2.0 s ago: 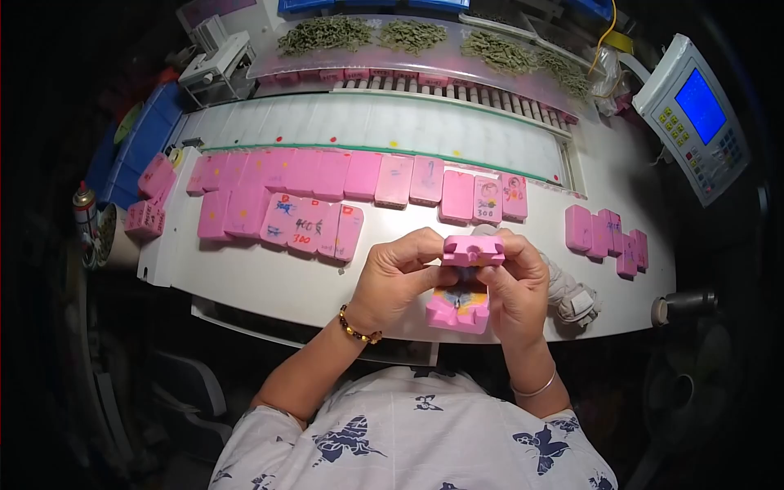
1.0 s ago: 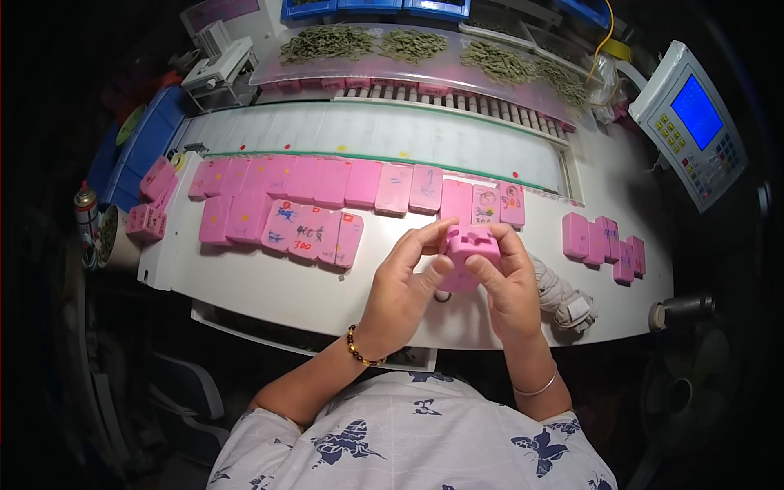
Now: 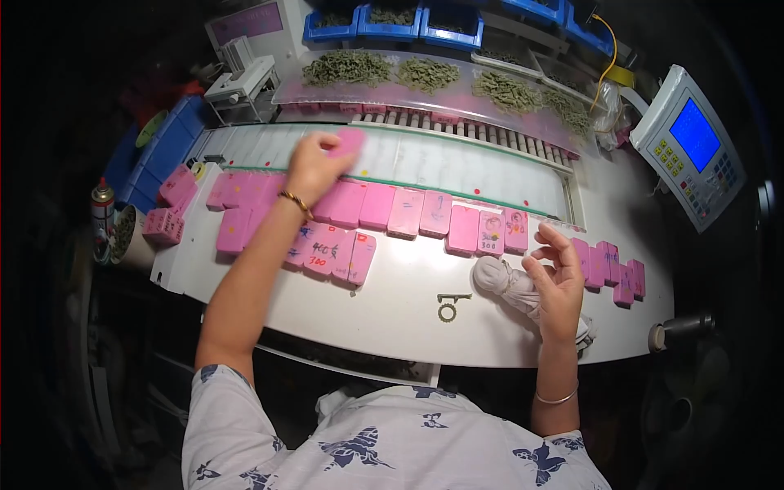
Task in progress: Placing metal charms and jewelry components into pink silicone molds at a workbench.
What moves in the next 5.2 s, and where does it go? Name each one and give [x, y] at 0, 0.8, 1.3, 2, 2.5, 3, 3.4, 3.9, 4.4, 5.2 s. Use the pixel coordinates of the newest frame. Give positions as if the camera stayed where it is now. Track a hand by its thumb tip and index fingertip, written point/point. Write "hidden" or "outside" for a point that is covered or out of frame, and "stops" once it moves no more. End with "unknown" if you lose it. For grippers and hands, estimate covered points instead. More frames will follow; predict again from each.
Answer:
pink silicone mold: [347, 143] [319, 128] [319, 128] [319, 128] [319, 128] [319, 128] [319, 128] hidden hidden hidden
pink silicone mold: [594, 268] [594, 268] [594, 268] [609, 253] [454, 262] [436, 285] [433, 282] [442, 283] [453, 279] [449, 297]
left hand: [355, 158]/[337, 145] [384, 209]/[378, 178] [382, 248]/[385, 244] [413, 259]/[417, 251] [456, 298]/[454, 232] [428, 306]/[426, 273] [427, 295]/[422, 272] [424, 284]/[430, 261] [444, 294]/[442, 265] [438, 285]/[430, 270]
right hand: [523, 263]/[541, 227] [544, 269]/[549, 242] [548, 273]/[554, 238] [606, 275]/[617, 228] [454, 311]/[484, 236] [434, 304]/[447, 266] [431, 303]/[446, 267] [430, 303]/[449, 263] [452, 283]/[457, 258] [459, 286]/[446, 250]

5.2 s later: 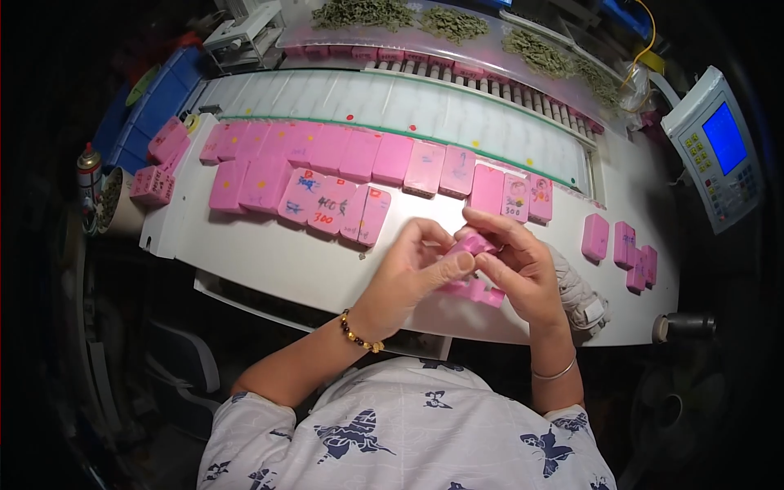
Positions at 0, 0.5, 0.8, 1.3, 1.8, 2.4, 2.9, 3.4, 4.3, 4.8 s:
pink silicone mold: [472, 267] [441, 271] [440, 269] [445, 278] [424, 293] [445, 295] [443, 297] [447, 281] [452, 286] [438, 294]
pink and yellow ring-shaped mold insert: hidden hidden hidden [446, 277] [499, 265] [476, 240] [477, 251] [473, 237] [478, 245] [463, 258]
olive green wax ring: hidden [443, 257] [442, 261] [450, 281] [499, 271] [474, 245] [474, 238] [474, 231] [501, 227] [514, 205]
left hand: [462, 253]/[450, 235] [438, 209]/[454, 222] [435, 210]/[446, 227] [429, 216]/[436, 221] [437, 197]/[461, 241] [467, 248]/[466, 241] [464, 258]/[462, 250] [453, 226]/[457, 225] [456, 237]/[457, 233] [450, 251]/[443, 250]
right hand: [483, 255]/[470, 214] [430, 294]/[470, 210] [447, 281]/[471, 237] [446, 287]/[457, 264] [486, 286]/[504, 254] [490, 251]/[491, 217] [482, 259]/[481, 244] [525, 222]/[527, 207] [519, 211]/[508, 204] [536, 204]/[528, 197]

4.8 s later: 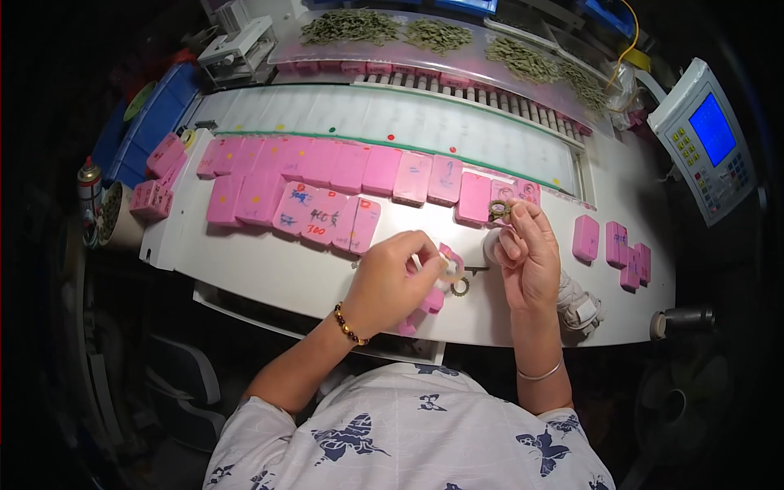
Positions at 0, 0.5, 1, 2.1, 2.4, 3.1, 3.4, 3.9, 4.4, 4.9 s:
pink silicone mold: [429, 300] [404, 212] [448, 293] [453, 291] [452, 295] [446, 282] [450, 278] [439, 281] [338, 168] [442, 8]
pink and yellow ring-shaped mold insert: [450, 263] [431, 219] stops
olive green wax ring: [500, 211] [494, 215] [470, 221] [470, 248] [472, 251] [457, 232] [463, 243] [458, 226] [379, 128] hidden
left hand: [439, 258]/[433, 257] [360, 176]/[387, 172] [457, 240]/[471, 238] [461, 265]/[466, 253] [461, 270]/[470, 258] [455, 246]/[455, 240] [449, 252]/[456, 239] [455, 241]/[459, 231] [371, 145]/[370, 146] outside
right hand: [521, 208]/[513, 202] [514, 217]/[510, 213] [494, 228]/[494, 230] [483, 268]/[488, 266] [485, 266]/[482, 269] [468, 252]/[469, 253] [471, 242]/[465, 253] [500, 238]/[505, 262] [499, 257]/[500, 252] [489, 255]/[484, 245]

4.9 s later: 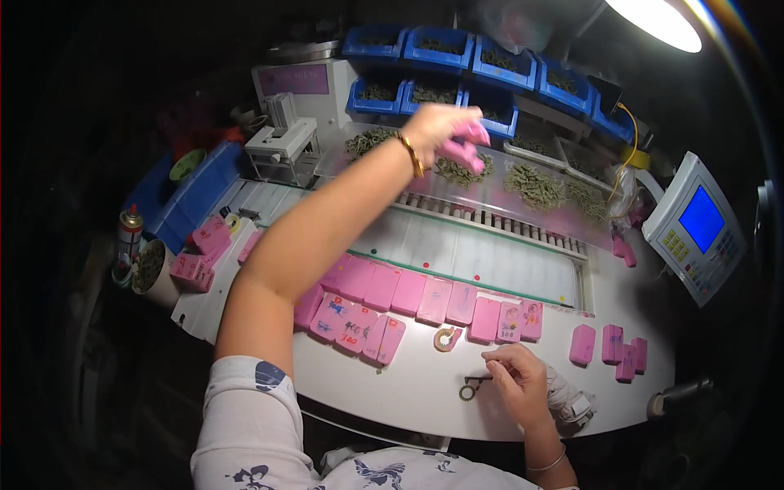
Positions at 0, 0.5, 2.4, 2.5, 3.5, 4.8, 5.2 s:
pink silicone mold: [466, 143] [483, 335] [428, 345] [429, 337] [398, 350] [433, 372] [448, 384]
white cloth powder bundle: [557, 390] [557, 390] [504, 391] [487, 395] [540, 352] [534, 365] [534, 365]
pink and yellow ring-shaped mold insert: [447, 338] [447, 338] [447, 338] [447, 338] [447, 338] [465, 357] [451, 368]
left hand: [480, 113]/[481, 132] [482, 300]/[504, 315] [391, 311]/[437, 301] [394, 316]/[437, 298] [368, 300]/[411, 304] [416, 320]/[450, 336] [433, 330]/[463, 354]
right hand: [492, 365]/[489, 357] [486, 362]/[482, 342] [509, 386]/[486, 364] [494, 391]/[463, 370] [535, 355]/[514, 325] [487, 351]/[481, 346] [464, 359]/[460, 351]

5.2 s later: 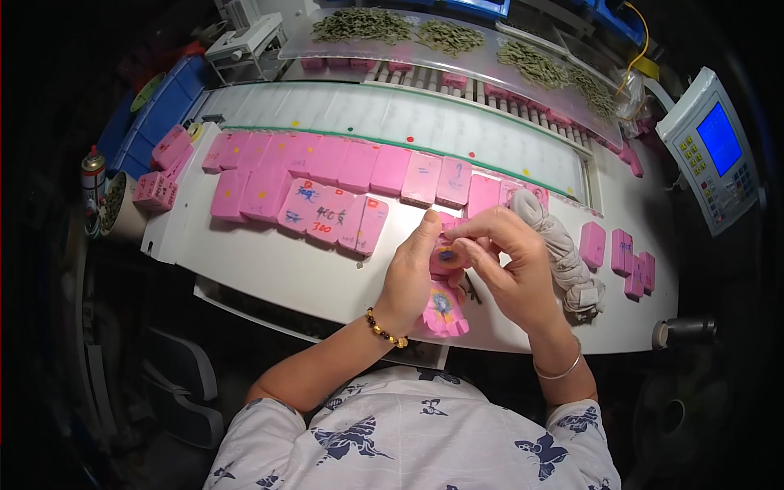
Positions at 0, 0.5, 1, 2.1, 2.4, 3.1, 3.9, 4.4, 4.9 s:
pink silicone mold: [446, 279] [450, 280] [462, 286] [474, 248] [479, 247] [458, 234] [456, 246] [455, 266] [444, 249]
white cloth powder bundle: [557, 251] [557, 251] [557, 251] [557, 251] [557, 251] [557, 251] [552, 244] [522, 261] [523, 248]
pink and yellow ring-shaped mold insert: [448, 255] [451, 251] [463, 261] [476, 243] [475, 240] [460, 225] [459, 219] [450, 219] [441, 218]
left hand: [425, 211]/[462, 242] [431, 215]/[462, 237] [461, 228]/[470, 241] [462, 240]/[476, 221] [461, 239]/[468, 215] [439, 207]/[480, 217] [445, 186]/[482, 212] [445, 192]/[476, 231] [417, 182]/[458, 218]
right hand: [465, 246]/[459, 235] [467, 243]/[478, 241] [470, 243]/[472, 240] [483, 262]/[492, 236] [482, 236]/[484, 220] [487, 254]/[484, 254] [547, 259]/[540, 210] [507, 260]/[475, 229] [508, 254]/[480, 210]

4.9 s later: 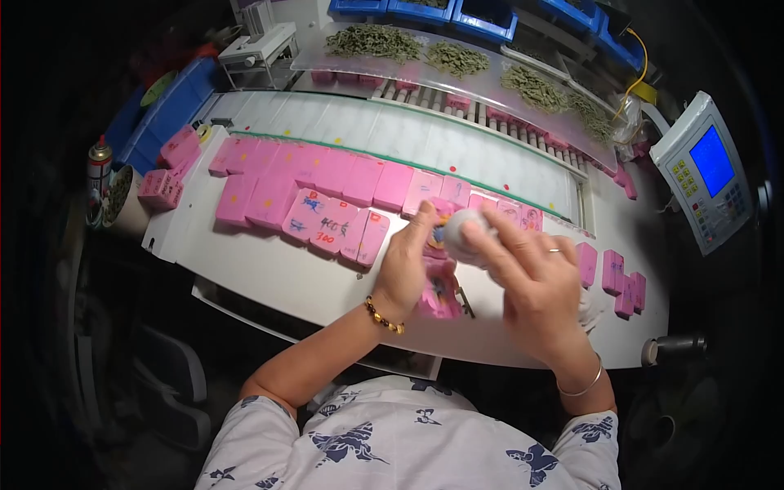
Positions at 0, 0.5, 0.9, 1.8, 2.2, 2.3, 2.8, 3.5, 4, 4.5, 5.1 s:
pink silicone mold: [440, 263] [423, 239] [468, 279] [476, 273] [478, 284] [477, 284] [480, 281] [484, 276] [477, 273] [481, 272] [463, 197]
white cloth powder bundle: [514, 263] [535, 297] [567, 310] stops
pink and yellow ring-shaped mold insert: [439, 234] [420, 211] [469, 253] [478, 262] [479, 268] [477, 268] [480, 264] [482, 272] hidden hidden hidden
left hand: [417, 199]/[454, 235] [393, 192]/[426, 198] [439, 220]/[473, 234] [470, 251]/[467, 237] [469, 276]/[473, 233] [469, 277]/[470, 230] [469, 273]/[469, 225] [470, 275]/[481, 246] [461, 254]/[477, 253] [475, 276]/[474, 256] [447, 219]/[440, 189]
right hand: [500, 270]/[476, 228] [520, 294]/[500, 265] [485, 262]/[479, 240] [478, 278]/[477, 256] [487, 278]/[489, 251] [490, 281]/[490, 251] [493, 280]/[497, 249] [491, 278]/[497, 254] [502, 263]/[492, 245] [481, 286]/[495, 258] [520, 243]/[531, 201]

